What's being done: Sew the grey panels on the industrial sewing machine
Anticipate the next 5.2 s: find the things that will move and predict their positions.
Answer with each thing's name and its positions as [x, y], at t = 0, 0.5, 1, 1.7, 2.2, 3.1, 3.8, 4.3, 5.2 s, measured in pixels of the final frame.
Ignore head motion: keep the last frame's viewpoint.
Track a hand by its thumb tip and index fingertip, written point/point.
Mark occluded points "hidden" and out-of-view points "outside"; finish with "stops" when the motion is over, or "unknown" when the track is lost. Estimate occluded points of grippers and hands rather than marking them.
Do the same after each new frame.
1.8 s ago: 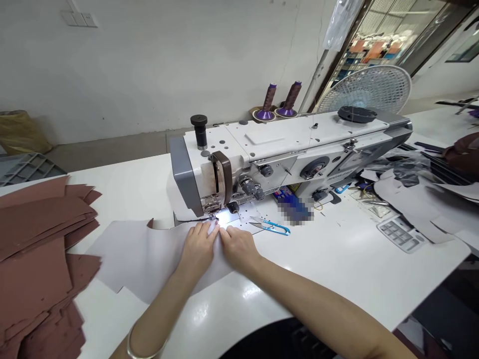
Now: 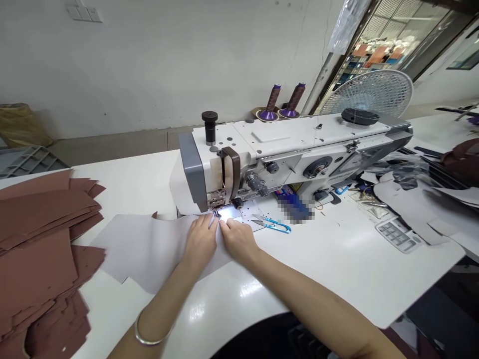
grey panel with curved brown-edged cutout: [165, 247] [165, 247] [164, 244] [166, 238] [166, 225] [167, 202] [169, 195] [170, 192] [173, 191]
left hand: [211, 228]/[218, 221] [210, 228]/[218, 222] [210, 231]/[217, 222] [211, 227]/[214, 217] [207, 228]/[212, 219] [205, 224]/[209, 214] [211, 227]/[215, 219] [211, 225]/[214, 220] [206, 222]/[209, 214]

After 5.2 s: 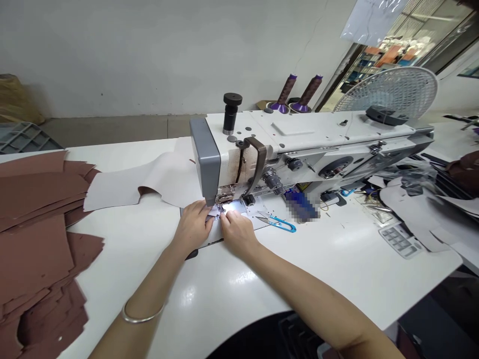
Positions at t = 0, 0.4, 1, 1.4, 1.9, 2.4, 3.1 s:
grey panel with curved brown-edged cutout: [176, 182] [169, 208] stops
left hand: [210, 216]/[212, 208] [204, 223]/[214, 219] [212, 217]/[216, 216] stops
right hand: [227, 223]/[222, 222] [225, 219]/[224, 217] [225, 213]/[223, 217] [223, 214]/[222, 218] [226, 219]/[223, 221] stops

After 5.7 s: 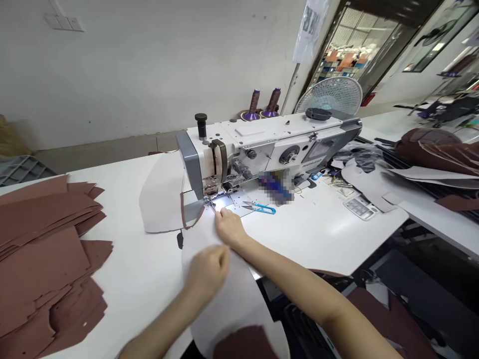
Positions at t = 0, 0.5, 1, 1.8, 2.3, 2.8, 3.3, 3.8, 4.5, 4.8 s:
grey panel with curved brown-edged cutout: [201, 237] [209, 248] [208, 245] [206, 241] [202, 238] [200, 235] [197, 232] [195, 228] [193, 221] [192, 217]
left hand: [225, 254]/[229, 262] [208, 227]/[213, 215] [205, 223]/[211, 213] stops

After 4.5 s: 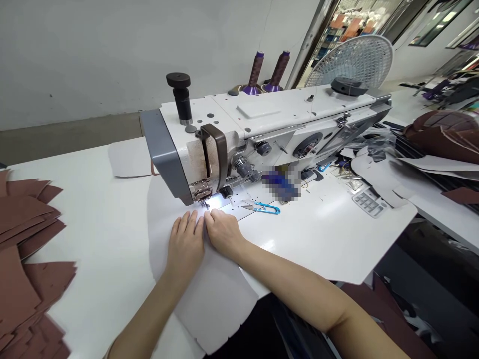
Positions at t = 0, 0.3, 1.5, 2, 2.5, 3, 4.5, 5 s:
grey panel with curved brown-edged cutout: [181, 229] [179, 224] [170, 212] [170, 213] [165, 211] [165, 206] [163, 203] [164, 202]
left hand: [196, 231]/[202, 218] [197, 231]/[203, 218] [193, 228]/[201, 216] [198, 226]/[210, 212] [202, 224]/[209, 212] [200, 220]/[208, 210] [200, 219]/[206, 210] [200, 220]/[206, 215]

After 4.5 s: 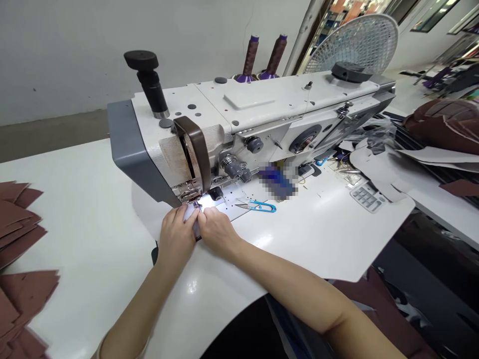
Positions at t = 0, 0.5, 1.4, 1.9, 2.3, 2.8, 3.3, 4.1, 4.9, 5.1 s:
grey panel with curved brown-edged cutout: [151, 204] [151, 204] [150, 201] [146, 195] [144, 186] [142, 184] [142, 176] [147, 174] [139, 170] [139, 170]
long grey panel with brown reverse: [12, 219] [12, 219] [12, 219] [12, 219] [12, 219] [12, 219] [12, 219] [12, 219] outside outside
left hand: [192, 221]/[198, 210] [192, 221]/[198, 216] [189, 223]/[197, 211] [185, 222]/[193, 209] [183, 221]/[192, 210] [180, 221]/[190, 211] [171, 219]/[174, 204] [160, 212]/[168, 204] unknown
right hand: [204, 220]/[200, 221] [202, 221]/[200, 223] [204, 220]/[200, 221] [204, 220]/[200, 221] [205, 220]/[200, 220] [205, 219]/[201, 220] [203, 219]/[201, 220] [202, 222]/[200, 220] [200, 223]/[196, 219] [196, 228]/[191, 224]

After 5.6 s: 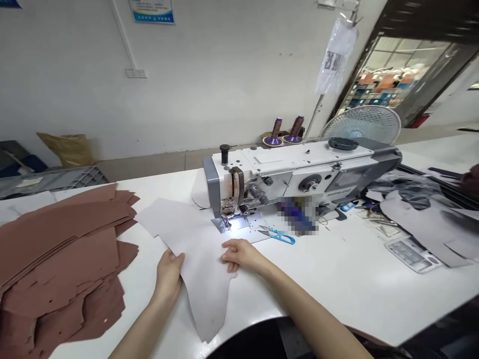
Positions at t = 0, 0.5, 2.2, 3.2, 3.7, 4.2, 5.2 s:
long grey panel with brown reverse: [195, 254] [191, 244] [183, 236] [164, 254] stops
left hand: [185, 254]/[180, 245] [180, 246]/[170, 239] [202, 260]/[211, 253] [217, 240]/[224, 237] [218, 239]/[229, 233] [219, 240]/[226, 233] [217, 236]/[227, 229]
right hand: [220, 253]/[220, 248] [221, 251]/[225, 250] [231, 257]/[224, 253] [235, 245]/[231, 246] [232, 247]/[228, 242] [232, 247]/[228, 246] [233, 245]/[227, 238]

